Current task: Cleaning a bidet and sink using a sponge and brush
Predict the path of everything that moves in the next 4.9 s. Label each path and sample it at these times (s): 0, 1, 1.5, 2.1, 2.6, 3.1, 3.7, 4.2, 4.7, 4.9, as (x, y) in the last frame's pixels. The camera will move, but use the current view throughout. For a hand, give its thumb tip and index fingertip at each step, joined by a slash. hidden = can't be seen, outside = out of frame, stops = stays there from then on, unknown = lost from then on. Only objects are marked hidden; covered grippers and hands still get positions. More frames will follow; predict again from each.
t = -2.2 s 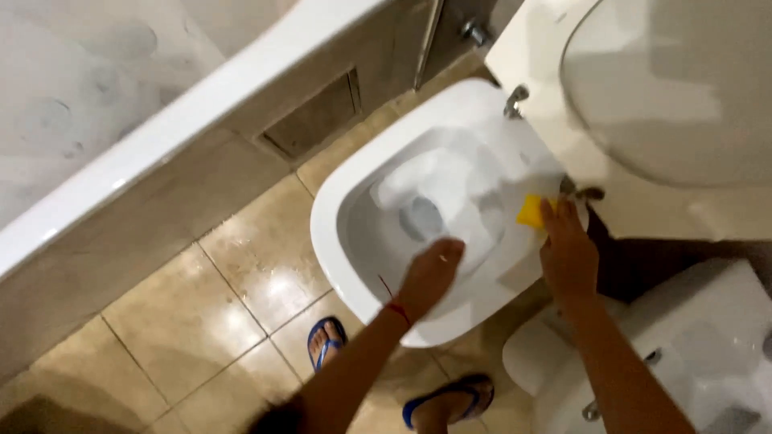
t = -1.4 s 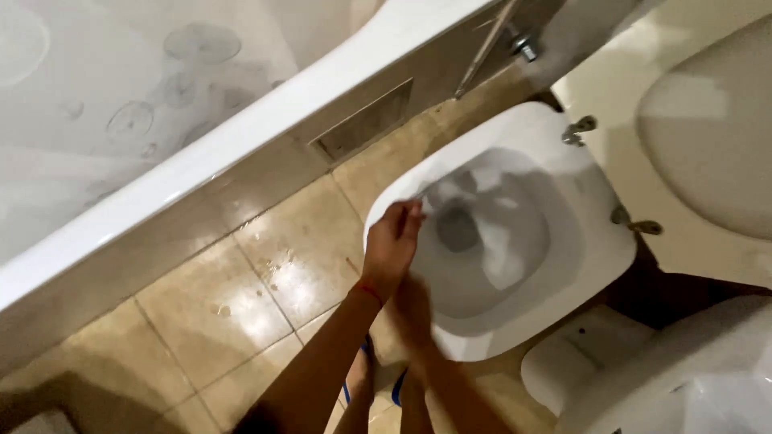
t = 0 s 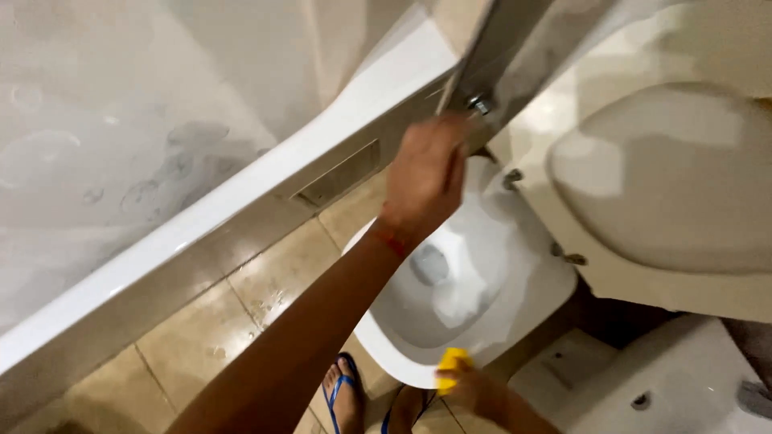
yellow sponge cloth: (451, 368) outside (601, 347) (537, 265) (498, 224) (342, 304) (356, 252) (258, 307) outside outside
white toilet lid with seat: (645, 181) (512, 273) (461, 293) (464, 274) (468, 266) (468, 266) (468, 266) (468, 266) (468, 266) hidden
left hand: (457, 151)/(470, 123) (571, 295)/(609, 272) (387, 354)/(388, 362) (376, 334)/(379, 335) (375, 349)/(379, 337) (320, 340)/(319, 338) (322, 384)/(324, 380) outside outside unknown
right hand: (456, 385)/(449, 383) (575, 427)/(558, 431) (611, 374)/(623, 339) (540, 273)/(552, 249) (510, 227)/(519, 225) (345, 308)/(340, 298) (370, 253)/(365, 245) unknown

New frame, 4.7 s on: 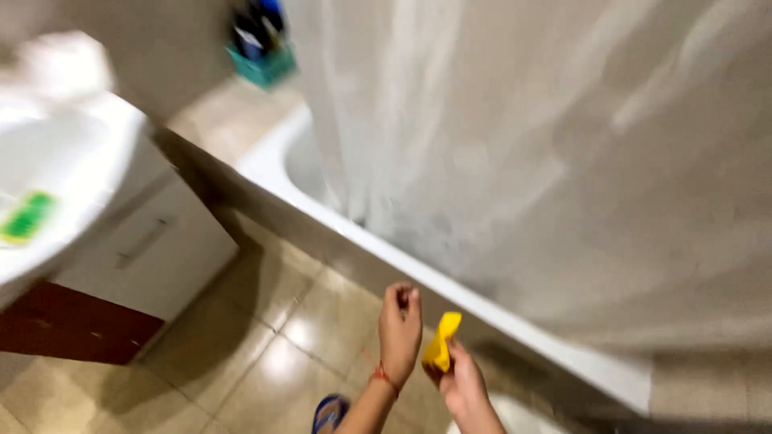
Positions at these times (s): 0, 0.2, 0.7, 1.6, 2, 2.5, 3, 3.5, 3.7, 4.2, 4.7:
yellow sponge cloth: (443, 340) (408, 320) (178, 251) outside outside outside outside outside outside outside outside
left hand: (414, 294)/(412, 291) (346, 271)/(345, 266) outside/(38, 205) outside outside outside outside outside outside outside outside
right hand: (446, 338)/(444, 338) (413, 314)/(406, 308) (193, 231)/(189, 221) outside outside outside outside outside outside outside outside

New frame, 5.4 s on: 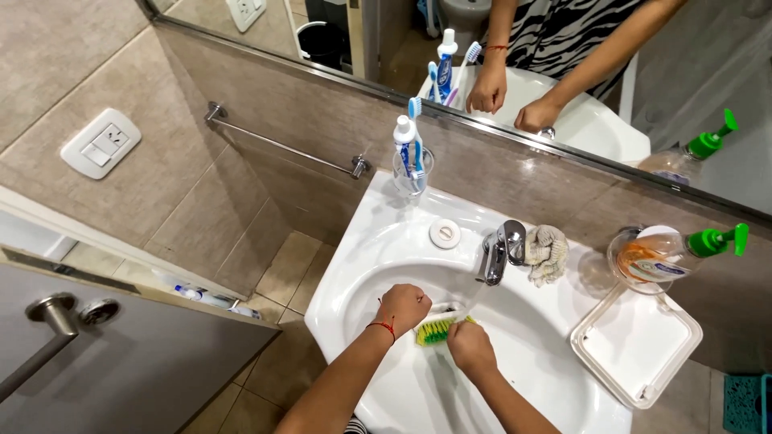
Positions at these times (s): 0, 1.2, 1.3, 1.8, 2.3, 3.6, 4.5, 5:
yellow sponge cloth: (464, 323) (422, 198) stops
white door with metal handle: (115, 356) (115, 356) (25, 369) (76, 370) outside outside stops
chrome sink faucet lever: (515, 240) (515, 240) (515, 240) (515, 240) (515, 240) (515, 240) (505, 230) (500, 225)
left hand: (416, 302)/(408, 305) (211, 282)/(197, 278) (182, 283)/(167, 284) (142, 278)/(120, 270) (166, 298)/(151, 291) (462, 286)/(467, 284) (465, 293)/(458, 305) (465, 325)/(467, 313)
right hand: (455, 321)/(457, 337) (473, 234)/(459, 221) (481, 237)/(465, 225) (490, 256)/(473, 249) (470, 276)/(453, 272) (487, 286)/(477, 280) (520, 293)/(514, 258) (518, 309)/(508, 282)

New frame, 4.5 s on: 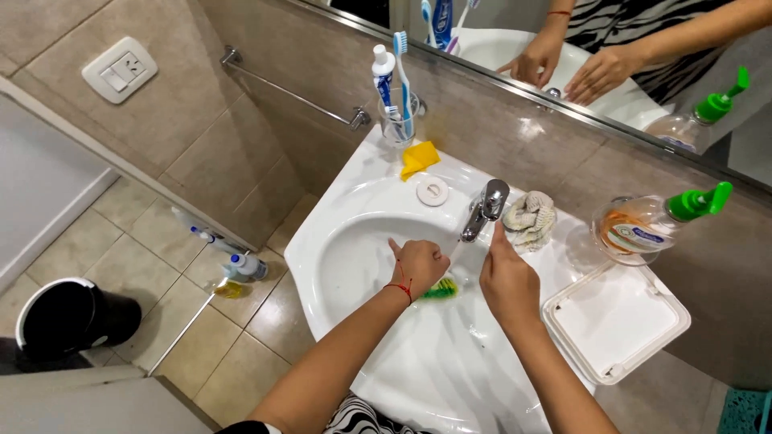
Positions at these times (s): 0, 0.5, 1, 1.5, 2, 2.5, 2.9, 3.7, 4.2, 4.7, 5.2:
white door with metal handle: (90, 406) (90, 406) (90, 406) (90, 406) outside outside outside outside stops
left hand: (446, 257)/(437, 268) (438, 287)/(441, 274) (385, 357)/(389, 315) outside outside outside outside outside outside outside outside
right hand: (493, 257)/(492, 221) (488, 273)/(484, 246) (439, 357)/(434, 340) (277, 413)/(282, 386) outside outside outside outside outside outside outside

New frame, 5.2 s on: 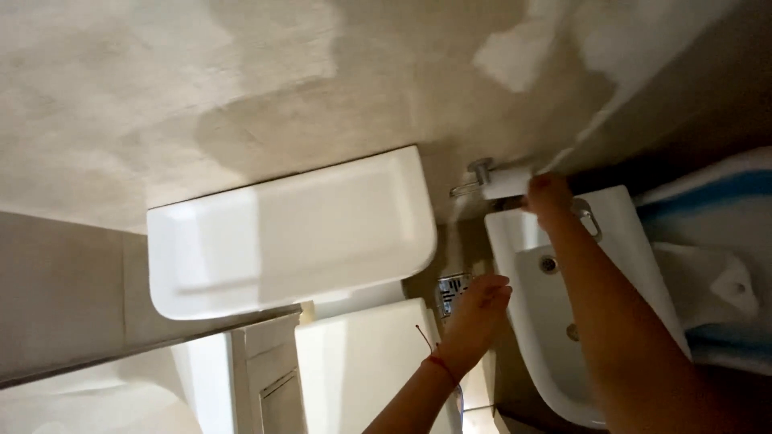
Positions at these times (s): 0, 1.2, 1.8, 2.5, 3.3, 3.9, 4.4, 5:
nearly empty toilet paper roll: (508, 182) outside hidden hidden outside outside stops
left hand: (500, 290)/(504, 282) outside unknown
right hand: (524, 187)/(523, 190) outside unknown

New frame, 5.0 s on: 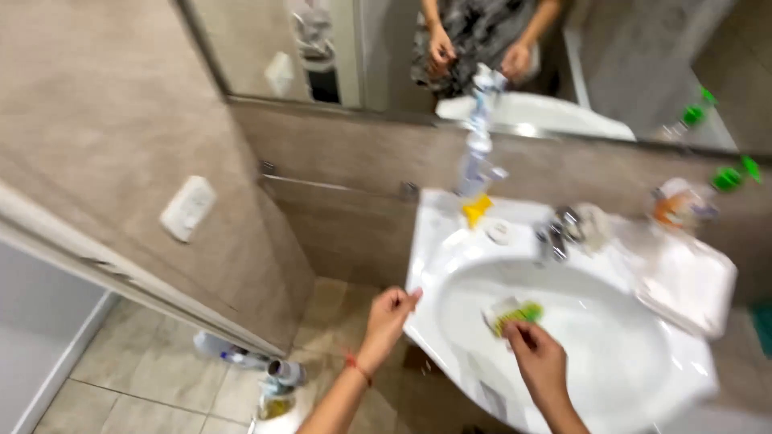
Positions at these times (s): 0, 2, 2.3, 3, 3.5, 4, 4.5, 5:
round white sink plug: (499, 231) (499, 231) (499, 231) (499, 231) (499, 231) (490, 228) (526, 258) (736, 235)
left hand: (418, 293)/(405, 314) (524, 331)/(496, 303) (524, 324)/(487, 294) (535, 315)/(530, 285) (489, 317)/(478, 308) (438, 319)/(435, 314) (458, 294)/(456, 291) (537, 300)/(535, 300)
right hand: (509, 330)/(506, 329) (602, 338)/(600, 312) (626, 324)/(601, 301) (613, 346)/(604, 344) (564, 321)/(553, 313) (496, 242)/(499, 237) (543, 262)/(558, 273) (760, 249)/(752, 248)

